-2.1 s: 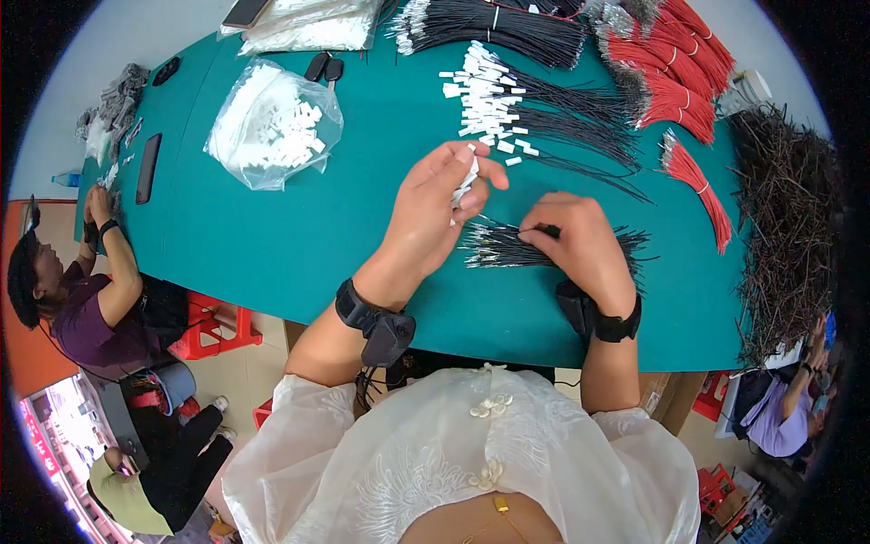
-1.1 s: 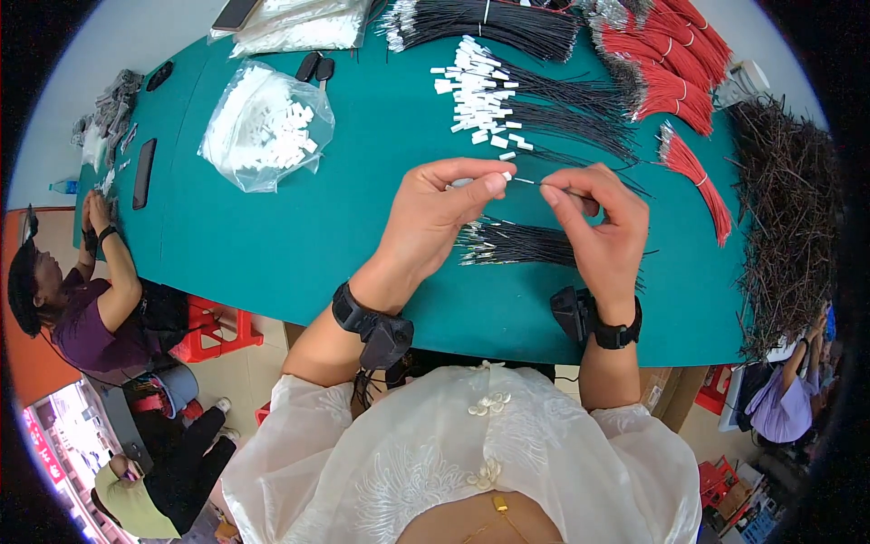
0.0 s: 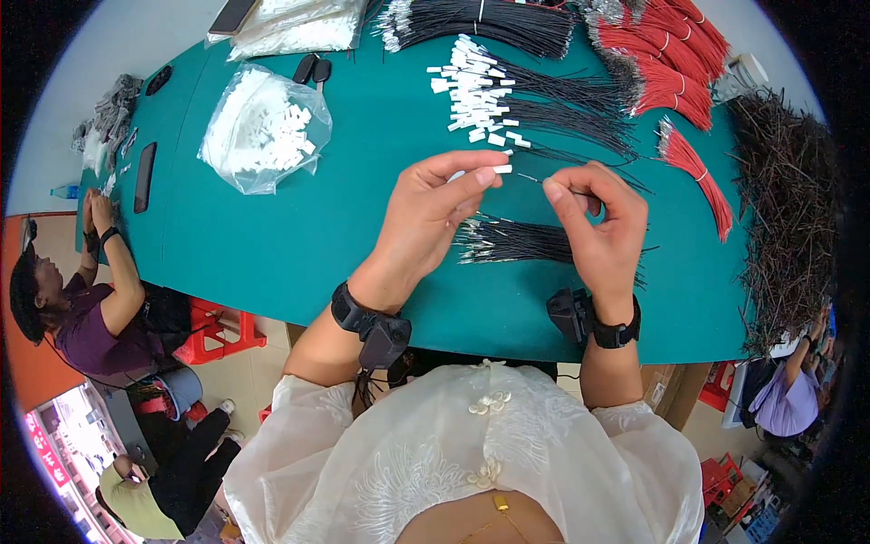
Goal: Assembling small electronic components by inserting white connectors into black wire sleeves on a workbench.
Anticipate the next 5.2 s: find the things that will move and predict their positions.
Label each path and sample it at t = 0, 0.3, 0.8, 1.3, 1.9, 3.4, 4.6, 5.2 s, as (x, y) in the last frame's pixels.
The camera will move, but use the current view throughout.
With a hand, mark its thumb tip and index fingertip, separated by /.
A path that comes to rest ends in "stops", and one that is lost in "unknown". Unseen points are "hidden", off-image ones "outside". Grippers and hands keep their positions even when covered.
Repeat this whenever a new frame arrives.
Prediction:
white plastic connector: (502, 169) (501, 169) (503, 177) (508, 186) (513, 191) hidden hidden hidden
white plastic connector: hidden hidden hidden hidden hidden (486, 150) (501, 169) (500, 171)
left hand: (491, 167)/(502, 158) (490, 171)/(501, 156) (494, 182)/(496, 165) (500, 192)/(500, 177) (505, 197)/(505, 182) (479, 154)/(490, 140) (483, 161)/(499, 160) (484, 162)/(499, 162)

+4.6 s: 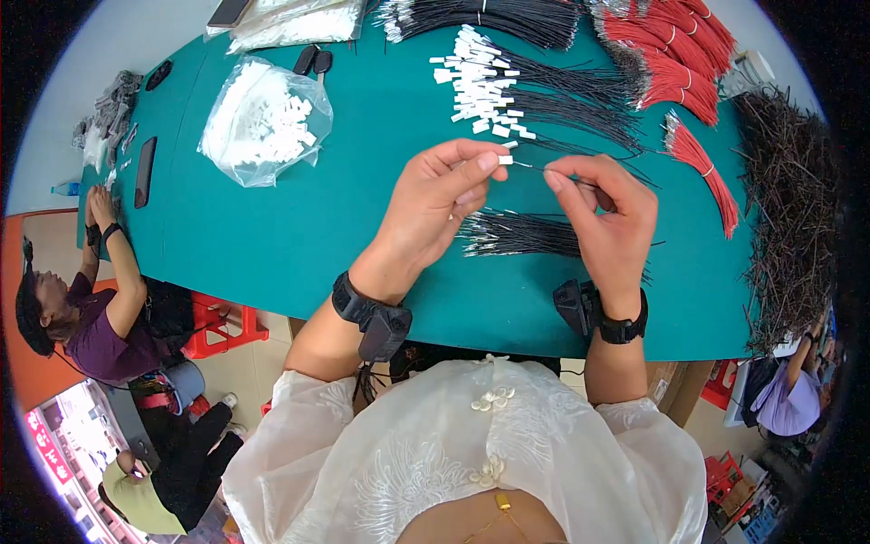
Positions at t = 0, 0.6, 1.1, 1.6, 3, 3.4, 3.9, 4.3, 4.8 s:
black wire with metal terminal: (587, 185) (584, 184) (573, 189) (565, 189) (552, 176) stops
white plastic connector: (506, 160) (505, 162) (510, 171) (510, 171) (508, 141) hidden hidden hidden hidden
black wire with metal terminal: hidden hidden hidden hidden (544, 225) (591, 194) (601, 187) (596, 185) (593, 185)
white plastic connector: hidden hidden hidden hidden hidden hidden (479, 152) (503, 155) (507, 162)
left hand: (487, 152)/(503, 152) (488, 153)/(504, 153) (497, 160)/(506, 160) (499, 164)/(509, 164) (446, 128)/(475, 130) (460, 134)/(487, 130) (480, 143)/(506, 132) (495, 157)/(517, 142) (498, 163)/(516, 151)
right hand: (553, 178)/(557, 170) (555, 180)/(560, 173) (544, 183)/(549, 175) (537, 184)/(543, 179) (528, 226)/(529, 218) (554, 185)/(554, 189) (570, 176)/(574, 164) stops

